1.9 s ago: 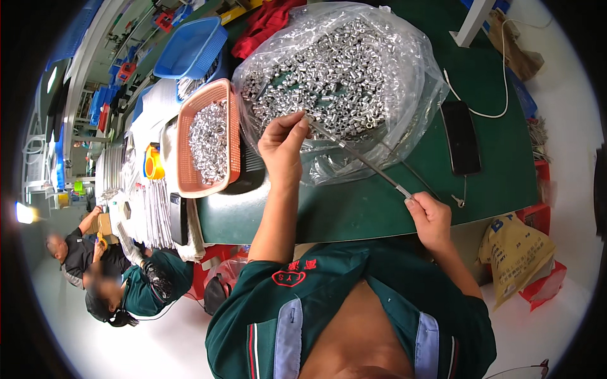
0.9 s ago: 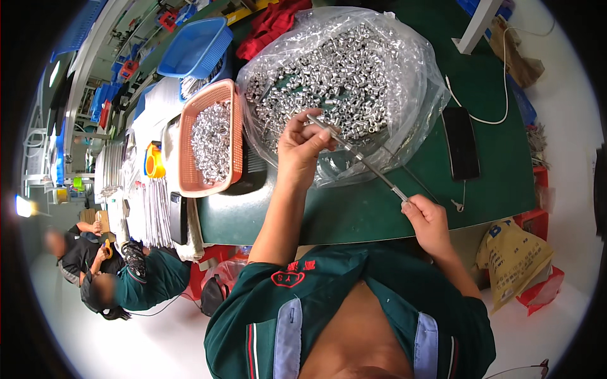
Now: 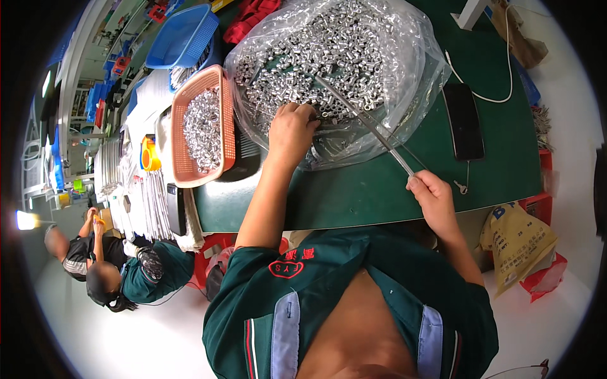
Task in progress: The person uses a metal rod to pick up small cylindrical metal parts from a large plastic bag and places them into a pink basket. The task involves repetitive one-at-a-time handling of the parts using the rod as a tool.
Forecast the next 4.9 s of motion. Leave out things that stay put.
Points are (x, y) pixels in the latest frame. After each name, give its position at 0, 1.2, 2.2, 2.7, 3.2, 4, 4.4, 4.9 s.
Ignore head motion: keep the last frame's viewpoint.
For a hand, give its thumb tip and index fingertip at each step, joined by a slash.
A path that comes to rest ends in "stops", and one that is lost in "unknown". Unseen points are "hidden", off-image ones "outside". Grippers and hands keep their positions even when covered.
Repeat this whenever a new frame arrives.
thin metal rod: (367, 124) (349, 148) (353, 139) (347, 152) (359, 131) (352, 138) (349, 144) (348, 148)
left hand: (314, 123)/(312, 115) (316, 128)/(314, 117) (275, 122)/(276, 114) (282, 120)/(287, 116) (290, 114)/(285, 109) (270, 111)/(273, 101) (284, 111)/(288, 105) (281, 119)/(277, 114)
right hand: (411, 180)/(411, 188) (401, 187)/(406, 191) (405, 184)/(408, 189) (400, 188)/(406, 192) (406, 182)/(409, 187) (404, 183)/(408, 189) (401, 185)/(406, 190) (400, 188)/(405, 191)

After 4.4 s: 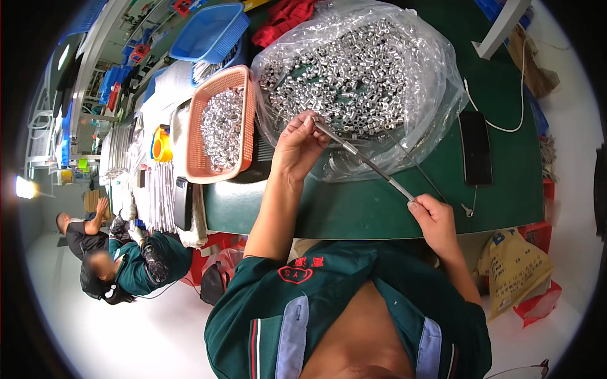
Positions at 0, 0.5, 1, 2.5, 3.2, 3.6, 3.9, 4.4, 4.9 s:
thin metal rod: (366, 160) (365, 164) (362, 163) (360, 162) (374, 148) (368, 153) (367, 153) (369, 153) (358, 161)
left hand: (309, 120)/(313, 115) (306, 128)/(302, 123) (326, 138)/(318, 114) (302, 126)/(304, 117) (313, 125)/(310, 116) (314, 125)/(312, 120) (317, 125)/(312, 120) (309, 122)/(307, 115) (297, 125)/(304, 120)

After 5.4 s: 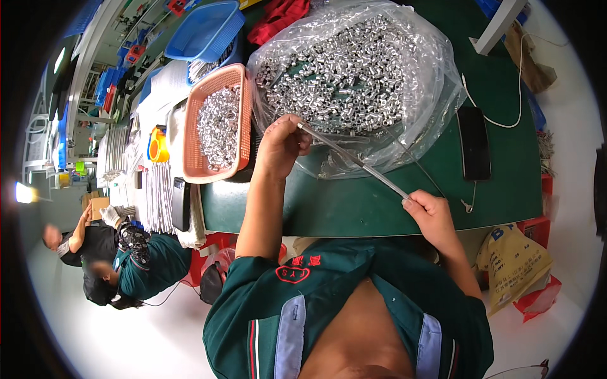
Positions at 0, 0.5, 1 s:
left hand: (292, 121)/(298, 128) (294, 114)/(305, 117) (345, 146)/(347, 142)

